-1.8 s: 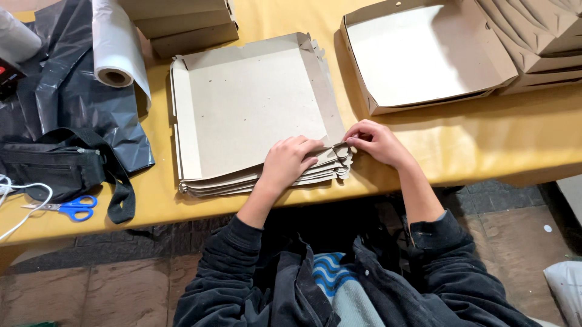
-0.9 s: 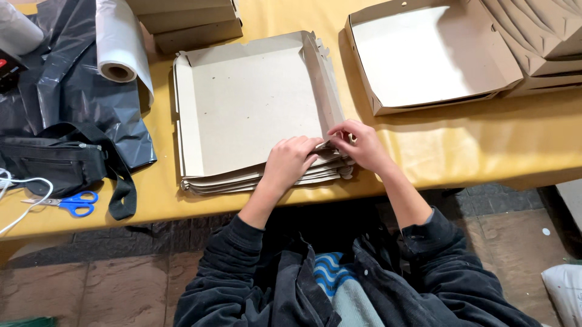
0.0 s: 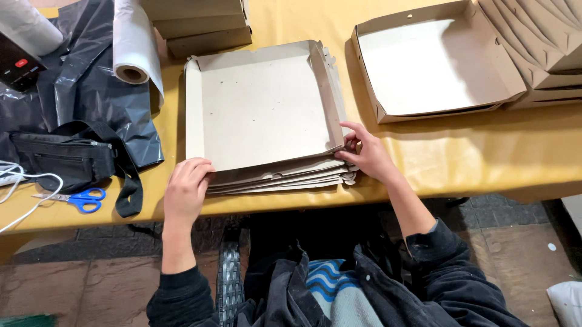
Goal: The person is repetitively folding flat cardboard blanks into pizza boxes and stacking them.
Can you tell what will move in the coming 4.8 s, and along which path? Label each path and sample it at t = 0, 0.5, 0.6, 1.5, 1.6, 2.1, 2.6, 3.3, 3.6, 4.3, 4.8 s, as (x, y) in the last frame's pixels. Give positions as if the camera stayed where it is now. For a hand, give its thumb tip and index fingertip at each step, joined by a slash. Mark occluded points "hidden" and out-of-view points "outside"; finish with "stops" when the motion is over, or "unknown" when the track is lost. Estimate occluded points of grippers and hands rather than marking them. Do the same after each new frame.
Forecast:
cardboard pizza box blank: (262, 109) (259, 121) (264, 121) (278, 93) (280, 92) (297, 94) (308, 95) (313, 92) (327, 97) (316, 118) (299, 105)
left hand: (210, 174)/(212, 172) (244, 203)/(245, 200) (261, 209)/(262, 205) (313, 164)/(324, 157) (316, 160)/(327, 155) (329, 163)/(342, 153) (334, 174)/(341, 159) (280, 156)/(286, 145) (264, 159)/(262, 156) (298, 199)/(300, 199) (322, 181)/(326, 176)
right hand: (340, 156)/(342, 124) (353, 131)/(364, 106) (358, 120)/(369, 99) (332, 170)/(354, 126) (334, 166)/(354, 129) (339, 159)/(349, 156) (335, 165)/(355, 153) (386, 137)/(391, 132) (419, 123)/(416, 122) (409, 124)/(411, 110) (336, 170)/(360, 125)

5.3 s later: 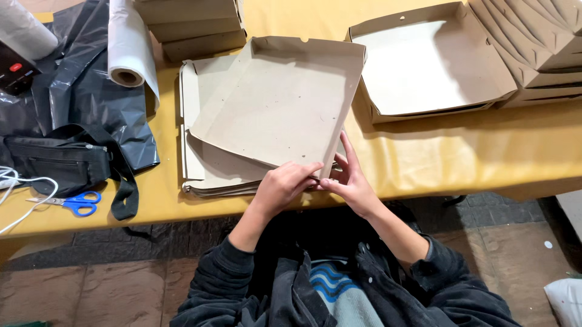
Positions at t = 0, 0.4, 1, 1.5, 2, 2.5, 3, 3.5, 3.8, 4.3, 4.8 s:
cardboard pizza box blank: (284, 107) (284, 105) (291, 97) (329, 75) (333, 105) (331, 121) (328, 119) (312, 104) (298, 102) (293, 105) (285, 106)
left hand: (317, 180)/(322, 163) (317, 183)/(334, 165) (304, 170)/(310, 152) (260, 154)/(261, 148) (280, 191)/(287, 177) (283, 193)/(286, 188) (291, 189)/(291, 186) (305, 193)/(309, 175) (309, 176)/(307, 170) (315, 178)/(312, 171) (317, 177)/(306, 175)
right hand: (320, 184)/(344, 133) (323, 178)/(354, 133) (359, 149)/(377, 118) (425, 124)/(428, 107) (441, 121)/(433, 113) (432, 115)/(423, 115) (427, 114)/(432, 109) (360, 139)/(380, 111) (327, 172)/(355, 123) (327, 177)/(350, 129) (330, 180)/(348, 130)

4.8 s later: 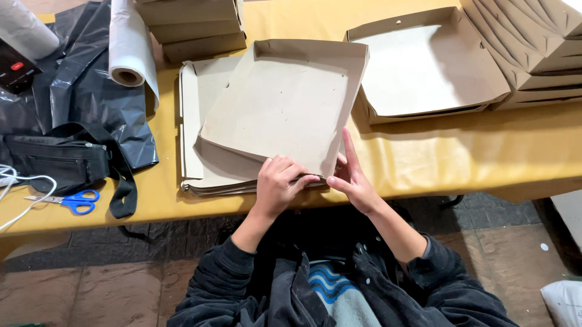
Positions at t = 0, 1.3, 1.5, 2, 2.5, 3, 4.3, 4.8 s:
cardboard pizza box blank: (286, 107) (301, 85) (318, 68) (412, 48) (427, 51) (406, 65) stops
left hand: (316, 177)/(306, 175) (316, 172)/(320, 151) (313, 169)/(316, 150) (337, 168)/(337, 153) (370, 151)/(374, 118) (369, 137)/(372, 120) (359, 117)/(344, 121) (353, 119)/(350, 118)
right hand: (329, 180)/(347, 131) (367, 146)/(388, 113) (389, 137)/(405, 107) (471, 115)/(485, 93) (506, 100)/(517, 77) (493, 86)/(482, 76) (490, 72)/(487, 88) (492, 104)/(483, 87)

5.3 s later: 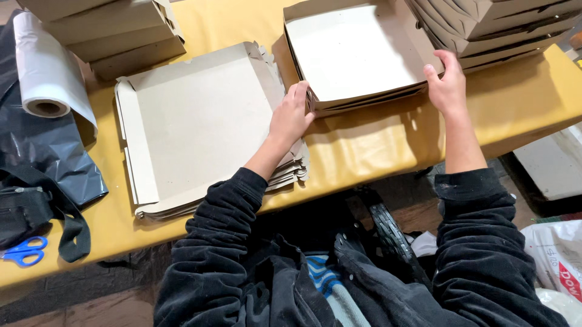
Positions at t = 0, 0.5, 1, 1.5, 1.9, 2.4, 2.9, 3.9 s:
left hand: (313, 114)/(307, 87) (303, 116)/(318, 84) (297, 136)/(298, 113) (254, 178)/(252, 164) (246, 164)/(243, 165) (251, 166)/(248, 166) (253, 169)/(251, 169) (168, 209)/(166, 208)
right hand: (429, 67)/(434, 52) (430, 66)/(435, 51) (395, 73)/(399, 60) (314, 143)/(307, 138) (305, 144)/(301, 137) (297, 142)/(298, 140) (289, 147)/(289, 137) (301, 139)/(303, 121)

